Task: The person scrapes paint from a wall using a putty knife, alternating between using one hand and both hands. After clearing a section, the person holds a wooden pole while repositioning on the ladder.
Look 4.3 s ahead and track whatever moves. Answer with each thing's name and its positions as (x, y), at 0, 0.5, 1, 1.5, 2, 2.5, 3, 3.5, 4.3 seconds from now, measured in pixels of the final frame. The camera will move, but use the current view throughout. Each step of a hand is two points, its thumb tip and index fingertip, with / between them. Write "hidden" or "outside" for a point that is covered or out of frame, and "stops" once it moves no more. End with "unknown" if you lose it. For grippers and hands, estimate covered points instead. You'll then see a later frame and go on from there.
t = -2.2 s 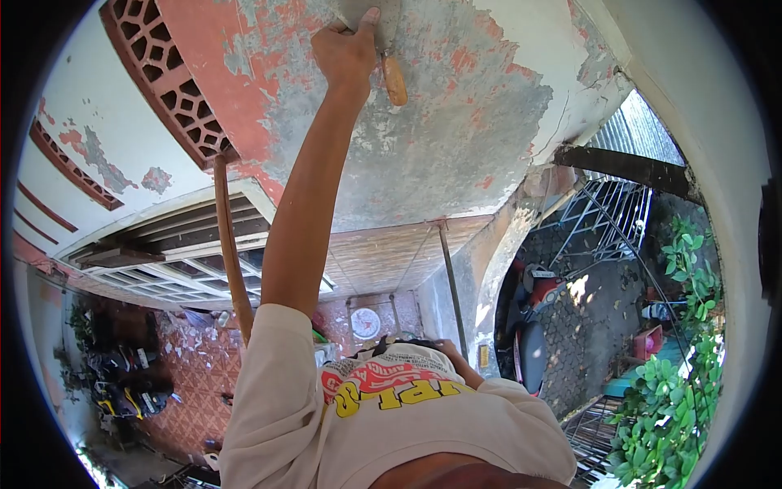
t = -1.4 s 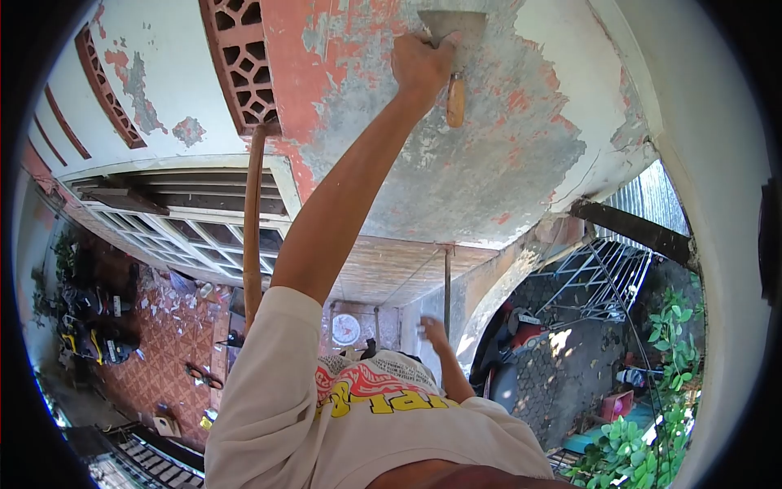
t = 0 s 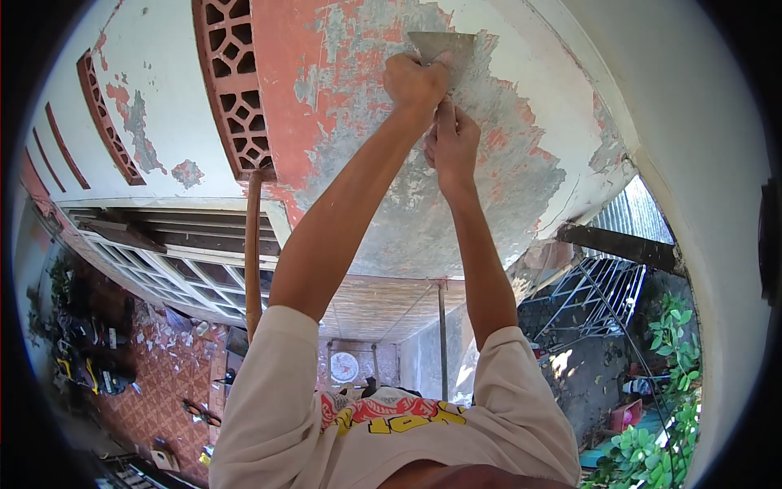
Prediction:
putty knife with wooden handle: (446, 81) (440, 105) (462, 90) (477, 92) (478, 83) (470, 83) (458, 88) (443, 82) (435, 83)
left hand: (444, 61)/(431, 80) (443, 79)/(425, 97) (459, 71)/(447, 95) (471, 73)/(466, 96) (469, 63)/(464, 87) (462, 65)/(454, 88) (450, 68)/(445, 90) (437, 64)/(426, 86) (436, 57)/(422, 77)
right hand: (445, 100)/(430, 126) (442, 119)/(432, 147) (467, 114)/(455, 132) (492, 112)/(476, 119) (490, 104)/(480, 107) (483, 101)/(469, 109) (470, 106)/(454, 115) (447, 102)/(432, 118) (437, 98)/(414, 116)

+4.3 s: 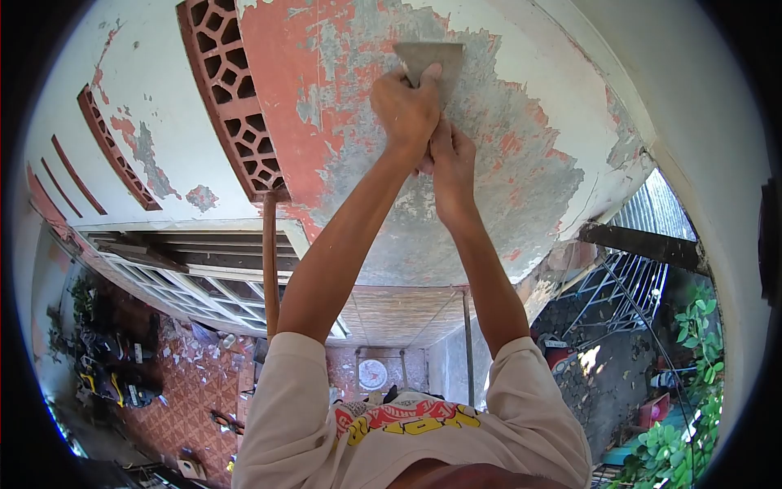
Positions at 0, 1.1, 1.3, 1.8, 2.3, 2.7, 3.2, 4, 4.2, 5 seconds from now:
putty knife with wooden handle: (439, 93) (445, 92) (448, 82) (438, 88) (439, 75) (431, 81) (429, 86) (439, 58) (436, 82) (433, 76)
left hand: (437, 64)/(425, 88) (438, 67)/(433, 90) (441, 60)/(437, 85) (430, 61)/(423, 83) (430, 55)/(425, 78) (422, 59)/(418, 81) (421, 58)/(416, 76) (435, 32)/(429, 52) (429, 60)/(423, 78) (423, 54)/(417, 72)
right hand: (442, 109)/(419, 130) (452, 107)/(440, 140) (453, 99)/(445, 130) (442, 102)/(432, 134) (443, 94)/(431, 127) (432, 100)/(425, 134) (432, 97)/(422, 133) (444, 69)/(434, 104) (441, 99)/(433, 134) (440, 88)/(428, 125)

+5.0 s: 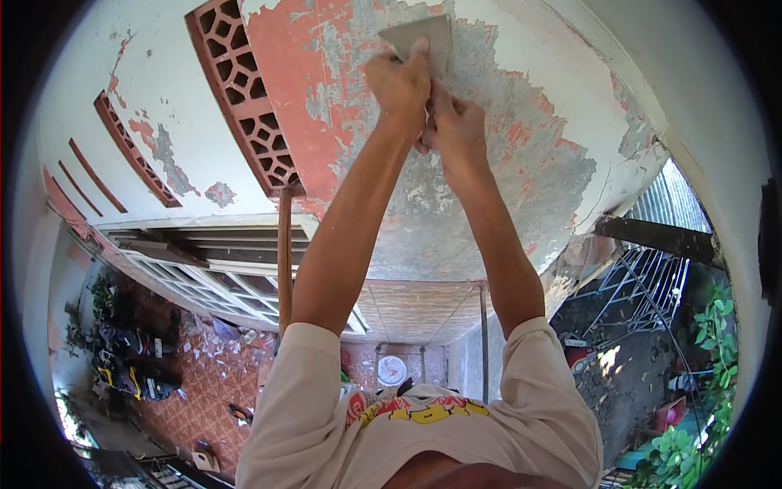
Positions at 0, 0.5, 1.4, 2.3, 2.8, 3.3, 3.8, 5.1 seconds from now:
putty knife with wooden handle: (431, 68) (434, 68) (432, 62) (396, 290) (424, 321) (457, 298) (430, 342) (412, 336)
left hand: (421, 48)/(418, 66) (425, 43)/(421, 61) (423, 42)/(418, 60) (403, 273)/(397, 282) (434, 308)/(423, 303) (438, 282)/(420, 277) (383, 291)/(373, 282) (376, 287)/(374, 272)
right hand: (437, 80)/(427, 116) (438, 79)/(428, 113) (432, 73)/(421, 104) (398, 325)/(394, 318) (415, 340)/(409, 334) (447, 306)/(443, 315) (426, 365)/(417, 374) (410, 343)/(412, 350)

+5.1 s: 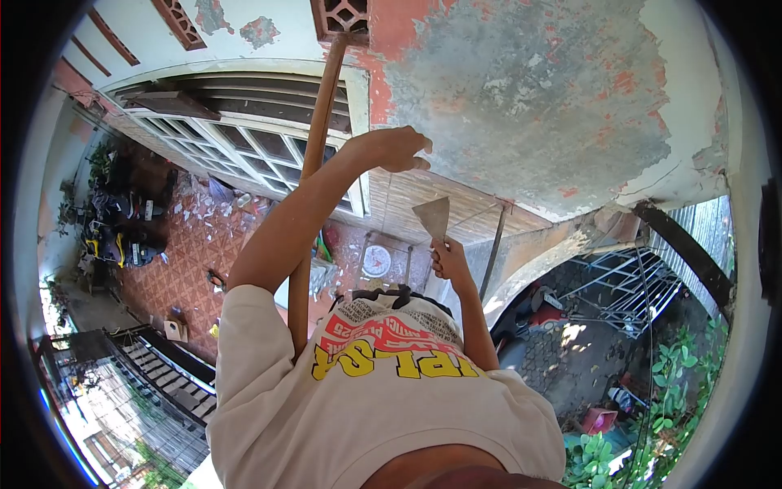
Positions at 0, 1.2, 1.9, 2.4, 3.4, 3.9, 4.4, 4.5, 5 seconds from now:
putty knife with wooden handle: (437, 232) (504, 138) (462, 234) (491, 252) hidden hidden hidden (448, 229) (464, 231)
left hand: (426, 166)/(425, 149) (418, 168)/(413, 149) (424, 164)/(428, 149) (420, 142)/(424, 125) unknown
right hand: (433, 239)/(433, 248) (505, 165)/(511, 140) (457, 250)/(454, 246) (484, 262)/(483, 261) unknown

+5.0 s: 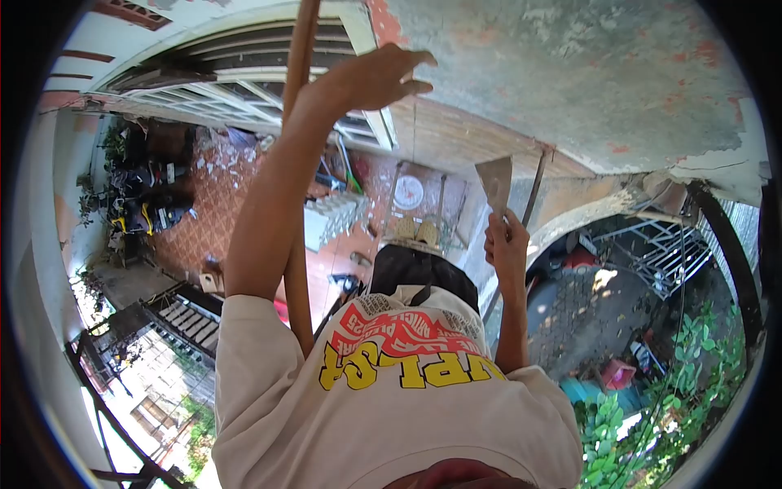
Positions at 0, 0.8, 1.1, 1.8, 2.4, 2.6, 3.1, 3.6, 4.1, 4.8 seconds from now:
putty knife with wooden handle: (497, 198) (501, 207) (496, 203) (472, 185) (466, 177) (468, 174) (528, 135) hidden hidden hidden
left hand: (432, 88)/(429, 65) (432, 94)/(435, 69) (432, 90)/(434, 66) (434, 94)/(435, 69) (429, 96)/(429, 68) (428, 98)/(428, 68) (427, 101)/(426, 70) (424, 99)/(422, 72) stops
right hand: (491, 216)/(487, 214) (493, 224)/(489, 227) (488, 220)/(486, 225) (467, 205)/(463, 203) (462, 198)/(460, 194) (465, 195)/(465, 186) (520, 152)/(534, 128) unknown

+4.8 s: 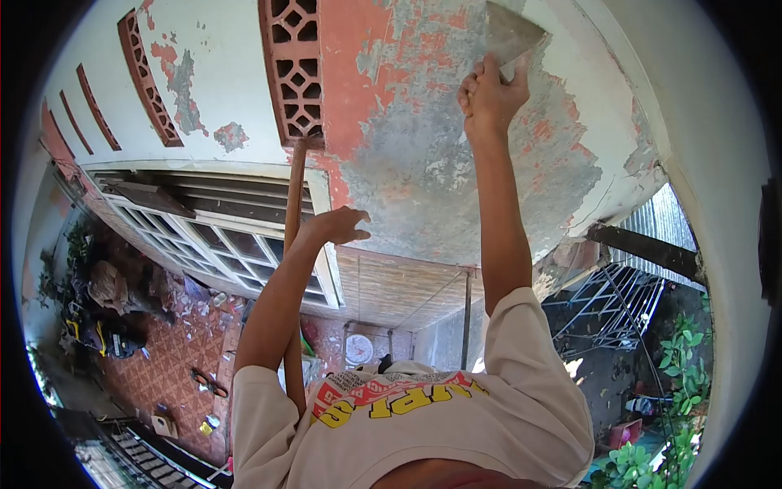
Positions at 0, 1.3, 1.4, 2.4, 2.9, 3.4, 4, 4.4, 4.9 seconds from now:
putty knife with wooden handle: (503, 51) (503, 39) (502, 50) (438, 112) (378, 230) (370, 238) (373, 242) (371, 249) (419, 178)
left hand: (367, 237)/(366, 221) (367, 237)/(366, 222) (368, 238)/(367, 222) (379, 202)/(376, 190) (371, 163)/(364, 199) (372, 163)/(361, 206) (378, 169)/(369, 210) (379, 167)/(362, 206) (369, 165)/(367, 184)
right hand: (485, 54)/(521, 50) (485, 44)/(505, 40) (484, 49)/(501, 46) (429, 128)/(445, 104) (375, 245)/(375, 244) (362, 257)/(378, 268) (362, 257)/(373, 271) (381, 249)/(369, 265) (421, 188)/(415, 208)

